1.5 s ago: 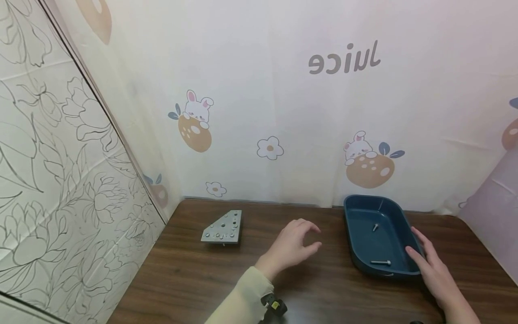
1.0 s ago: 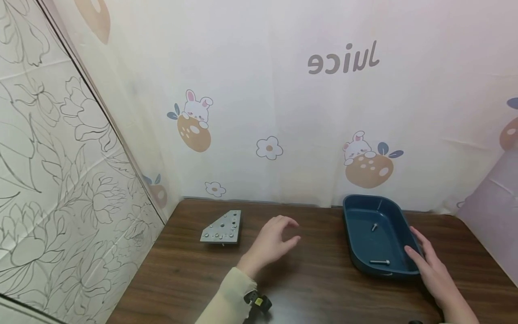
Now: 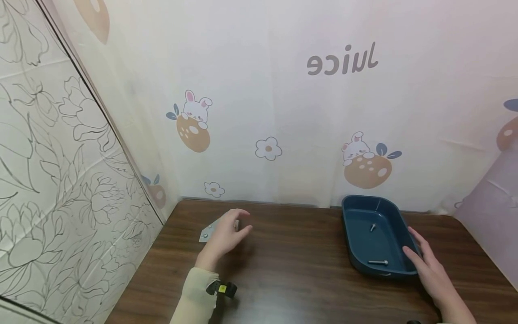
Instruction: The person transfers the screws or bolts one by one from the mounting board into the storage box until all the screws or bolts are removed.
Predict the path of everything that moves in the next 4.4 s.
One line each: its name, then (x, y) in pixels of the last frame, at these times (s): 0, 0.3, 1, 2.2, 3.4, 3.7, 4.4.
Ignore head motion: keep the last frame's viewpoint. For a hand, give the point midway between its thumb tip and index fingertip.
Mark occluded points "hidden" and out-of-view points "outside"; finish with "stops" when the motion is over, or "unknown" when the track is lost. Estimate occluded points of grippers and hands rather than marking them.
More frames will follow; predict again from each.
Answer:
left hand: (258, 222) (247, 221) (217, 224) (213, 235) stops

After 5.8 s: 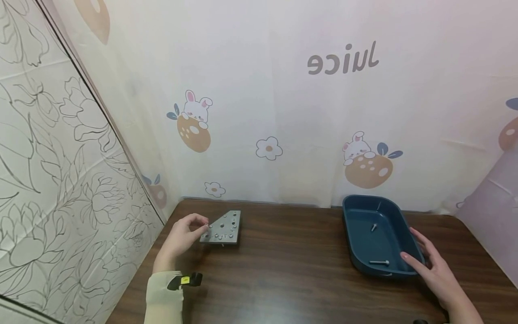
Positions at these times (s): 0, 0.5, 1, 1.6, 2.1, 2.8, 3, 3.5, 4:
small silver screw: (207, 226) (211, 224) (217, 223) (225, 222) (230, 220) (235, 218) (239, 219) (252, 216) (274, 211)
left hand: (213, 225) (216, 224) (223, 223) (232, 222) (237, 222) (243, 219) (246, 220) (261, 217) (283, 211)

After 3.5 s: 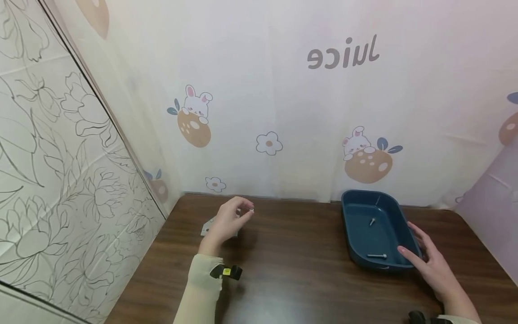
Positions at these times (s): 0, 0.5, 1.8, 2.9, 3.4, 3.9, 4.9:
small silver screw: (252, 211) (274, 206) (315, 205) (335, 210) (343, 209) (354, 213) (362, 222)
left hand: (261, 211) (282, 206) (325, 206) (345, 211) (354, 210) (366, 215) (374, 224)

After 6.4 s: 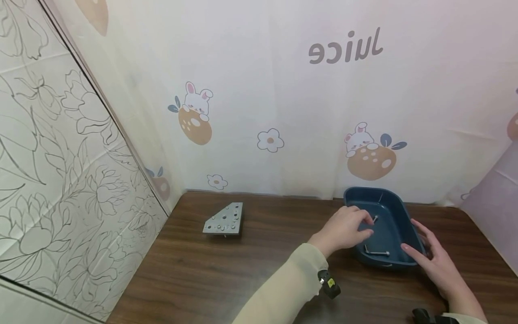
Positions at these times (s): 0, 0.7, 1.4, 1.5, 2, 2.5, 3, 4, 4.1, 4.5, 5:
left hand: (382, 231) (375, 227) (364, 220) (362, 219) (345, 216) (331, 216) (319, 217) (276, 211) (272, 211) (254, 209) (238, 210)

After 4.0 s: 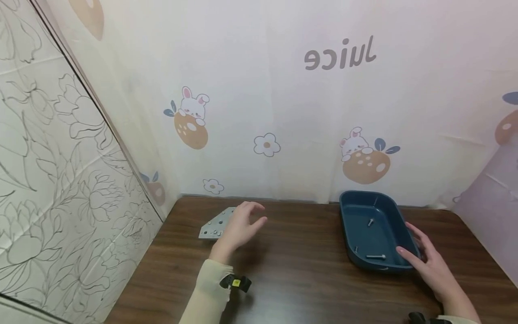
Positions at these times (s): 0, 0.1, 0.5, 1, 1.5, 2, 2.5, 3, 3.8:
left hand: (273, 215) (269, 215) (250, 213) (234, 214) (226, 216) (220, 223) (220, 231) stops

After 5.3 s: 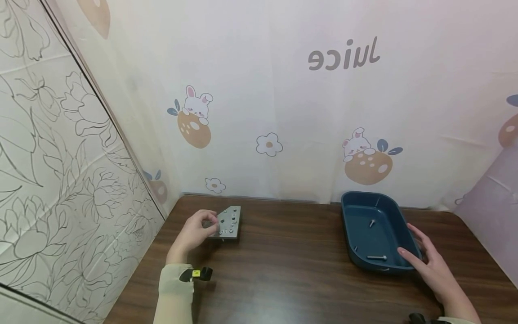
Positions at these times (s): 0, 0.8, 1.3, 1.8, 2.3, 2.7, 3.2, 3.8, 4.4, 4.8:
small silver screw: (218, 224) (228, 216) (243, 214) (254, 207) (272, 204) (287, 203) (307, 204) (331, 213) (346, 219) (353, 222)
left hand: (224, 226) (235, 217) (251, 216) (263, 208) (281, 207) (296, 206) (316, 207) (342, 214) (357, 221) (365, 225)

